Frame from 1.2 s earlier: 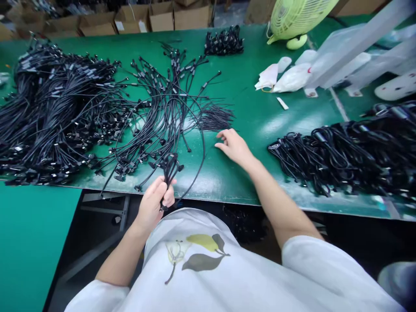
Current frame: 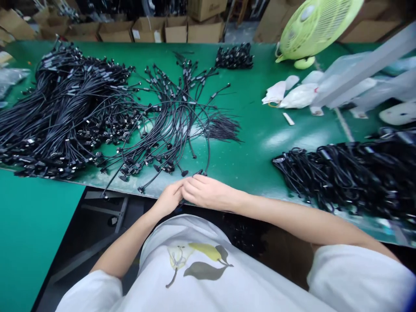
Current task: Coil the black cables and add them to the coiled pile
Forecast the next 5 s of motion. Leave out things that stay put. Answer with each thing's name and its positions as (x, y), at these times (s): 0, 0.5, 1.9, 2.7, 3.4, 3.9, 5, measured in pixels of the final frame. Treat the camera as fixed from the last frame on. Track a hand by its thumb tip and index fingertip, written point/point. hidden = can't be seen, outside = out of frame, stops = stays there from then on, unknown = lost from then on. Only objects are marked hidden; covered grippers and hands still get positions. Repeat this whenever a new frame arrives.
black cable: (193, 177) (194, 173) (191, 177) (282, 160) (272, 187) stops
black cable: (208, 143) (208, 143) (208, 143) (213, 146) (174, 105) (139, 148) (180, 180)
left hand: (189, 186)/(195, 182) (190, 183)/(194, 176) (189, 181)/(196, 176) (185, 204)/(190, 195) (132, 183)/(134, 196) (140, 175)/(151, 183) (183, 192)/(186, 194)
right hand: (188, 194)/(188, 191) (186, 185)/(190, 186) (192, 177)/(199, 189) (269, 161)/(281, 150) (212, 55)/(215, 55) (208, 161)/(208, 164) (182, 186)/(184, 187)

